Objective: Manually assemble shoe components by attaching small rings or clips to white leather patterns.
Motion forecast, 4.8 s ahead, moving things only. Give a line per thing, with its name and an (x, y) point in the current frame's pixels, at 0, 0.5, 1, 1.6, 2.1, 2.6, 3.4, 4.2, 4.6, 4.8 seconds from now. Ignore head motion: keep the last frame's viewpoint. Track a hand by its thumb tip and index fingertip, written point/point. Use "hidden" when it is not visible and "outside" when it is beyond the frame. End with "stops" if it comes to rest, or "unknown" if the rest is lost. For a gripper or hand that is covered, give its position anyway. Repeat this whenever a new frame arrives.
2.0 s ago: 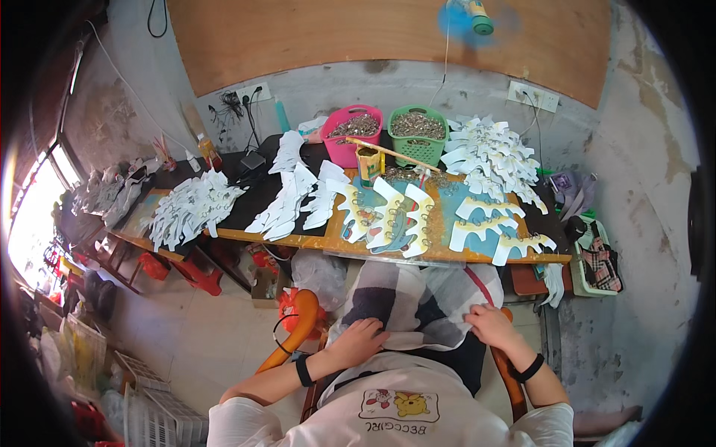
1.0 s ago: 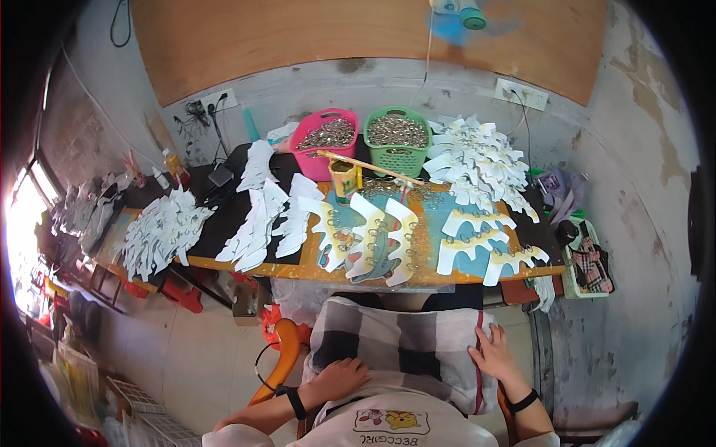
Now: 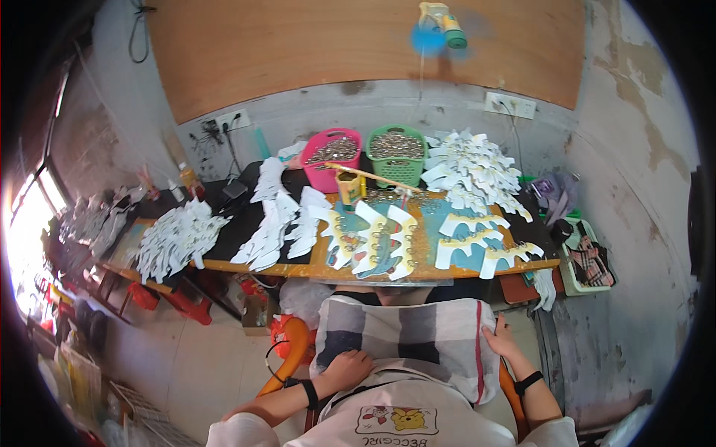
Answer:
checkered cloth: (405, 341) (407, 336) (482, 304) stops
white leather pattern with metal rings: (507, 254) (507, 254) (507, 254) (507, 254) (507, 254) (504, 268) (500, 264) (499, 264) (499, 262) (500, 257)
left hand: (375, 367)/(367, 364) (375, 366)/(369, 360) (368, 314)/(365, 320) (422, 292)/(414, 286) (444, 299)/(448, 291) (478, 283)/(476, 289) (483, 280)/(479, 276) (480, 278)/(472, 269) (488, 277)/(477, 262) (483, 274)/(484, 250)
right hand: (485, 330)/(504, 313) (482, 327)/(500, 310) (510, 314)/(514, 301) (481, 287)/(487, 280) (490, 291)/(497, 279) (483, 299)/(489, 287) (495, 268)/(486, 252) (491, 272)/(491, 261) stops

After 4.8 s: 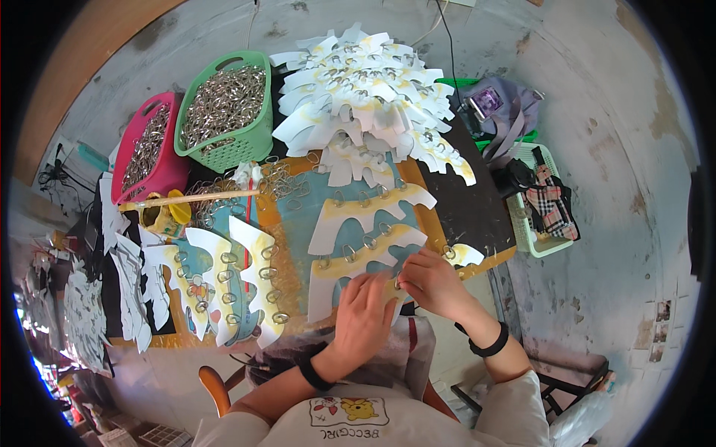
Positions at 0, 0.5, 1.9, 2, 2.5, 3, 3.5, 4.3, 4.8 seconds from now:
left hand: (393, 300)/(389, 272) (392, 292)/(400, 278) (393, 291)/(397, 287) (393, 290)/(396, 283) (392, 293)/(393, 291) (391, 294)/(395, 291) (389, 294)/(391, 287) (388, 295)/(391, 292) (386, 299)/(398, 290)
right hand: (406, 285)/(407, 280) (414, 303)/(408, 296) (415, 287)/(405, 282) (413, 290)/(404, 283) (414, 286)/(407, 278) (416, 293)/(415, 279) (408, 296)/(402, 286) (417, 298)/(408, 288) (424, 290)/(409, 280)

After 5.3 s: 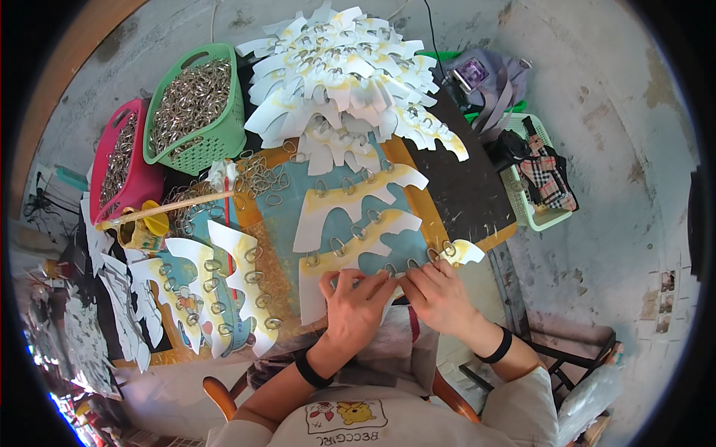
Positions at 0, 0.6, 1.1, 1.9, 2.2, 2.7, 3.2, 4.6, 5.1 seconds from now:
white leather pattern with metal rings: (416, 274) (417, 273) (418, 273) (417, 273) (416, 273) (420, 273) (412, 273) (399, 275) (407, 279)
left hand: (383, 291)/(392, 281) (381, 297)/(393, 282) (374, 297)/(383, 279) (377, 286)/(380, 280) (375, 288)/(379, 283) (375, 314)/(384, 290) (377, 314)/(385, 290) (390, 319)/(352, 284) (398, 287)/(393, 277)
right hand: (412, 296)/(409, 282) (414, 302)/(405, 280) (409, 306)/(397, 284) (401, 292)/(386, 262) (402, 296)/(393, 265) (404, 312)/(396, 288) (405, 277)/(400, 260) (415, 252)/(407, 236) (433, 252)/(428, 227)

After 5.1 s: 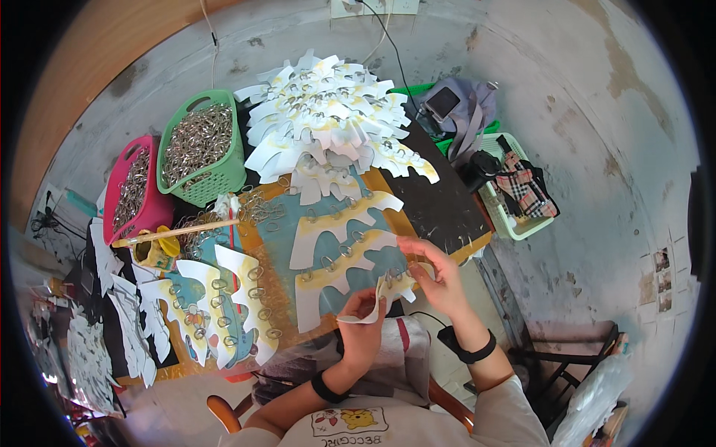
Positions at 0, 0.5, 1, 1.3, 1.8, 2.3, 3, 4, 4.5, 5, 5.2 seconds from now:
white leather pattern with metal rings: (392, 288) (376, 290) (375, 296) (388, 295) (395, 292) (393, 298) (394, 297) (398, 292) stops
left hand: (385, 298)/(380, 289) (373, 297)/(360, 288) (379, 311)/(357, 289) (388, 347)/(357, 312) (381, 299)/(375, 270) (383, 304)/(386, 301) (381, 306)/(389, 298) (380, 312)/(389, 296) (378, 307)/(382, 286) (378, 312)/(387, 301) (374, 313)/(383, 301)
right hand: (412, 262)/(405, 241) (392, 285)/(389, 277) (387, 288)/(388, 285) (393, 290)/(394, 288) (396, 302)/(396, 296) (406, 299)/(390, 294) (411, 297)/(395, 292) (412, 310)/(399, 296) (408, 316)/(393, 298) stops

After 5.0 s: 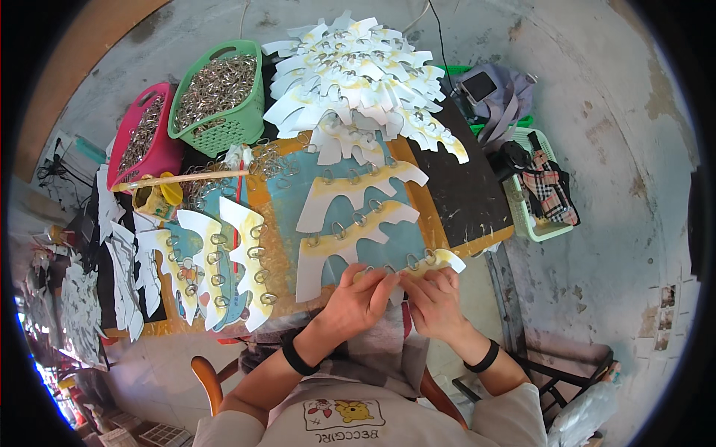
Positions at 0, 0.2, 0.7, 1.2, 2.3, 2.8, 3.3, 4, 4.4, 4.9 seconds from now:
white leather pattern with metal rings: (409, 273) (408, 273) (407, 273) (400, 281) (402, 278) (408, 276) (389, 314) (375, 301) (344, 303) (314, 296)
left hand: (382, 291)/(395, 280) (378, 292)/(390, 279) (382, 280)/(394, 270) (375, 285)/(380, 277) (378, 310)/(386, 288) (373, 317)/(386, 296) (373, 319)/(364, 313) (300, 304)/(291, 298) (317, 308)/(320, 299) (353, 326)/(339, 293)
right hand: (415, 301)/(402, 279) (412, 302)/(397, 281) (413, 300)/(398, 280) (399, 285)/(385, 265) (467, 278)/(463, 275) (395, 281)/(396, 287) (390, 312)/(399, 327) (399, 285)/(390, 279) (376, 286)/(364, 287) (349, 299)/(337, 285)

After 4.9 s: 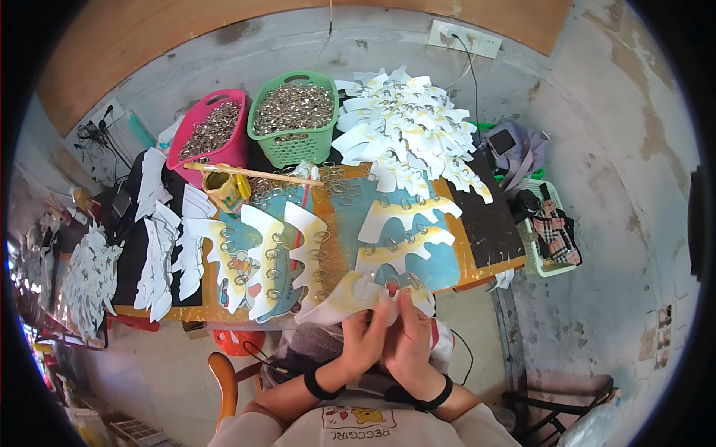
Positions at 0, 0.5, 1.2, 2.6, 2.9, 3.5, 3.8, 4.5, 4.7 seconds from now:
white leather pattern with metal rings: (371, 293) (362, 299) (354, 292) (339, 287) (368, 297) (391, 289) (395, 292) stops
left hand: (402, 320)/(393, 292) (358, 296)/(367, 292) (321, 274)/(351, 275) (366, 319)/(345, 285) (350, 330)/(330, 309) (394, 286)/(397, 263) (396, 289)/(400, 285) stops
right hand: (403, 296)/(391, 285) (391, 301)/(397, 286) (386, 302)/(386, 274) (384, 300)/(385, 292) (411, 293)/(411, 290) (411, 289)/(408, 281) (416, 293)/(411, 284) (419, 301)/(413, 286) (424, 295)/(417, 280)

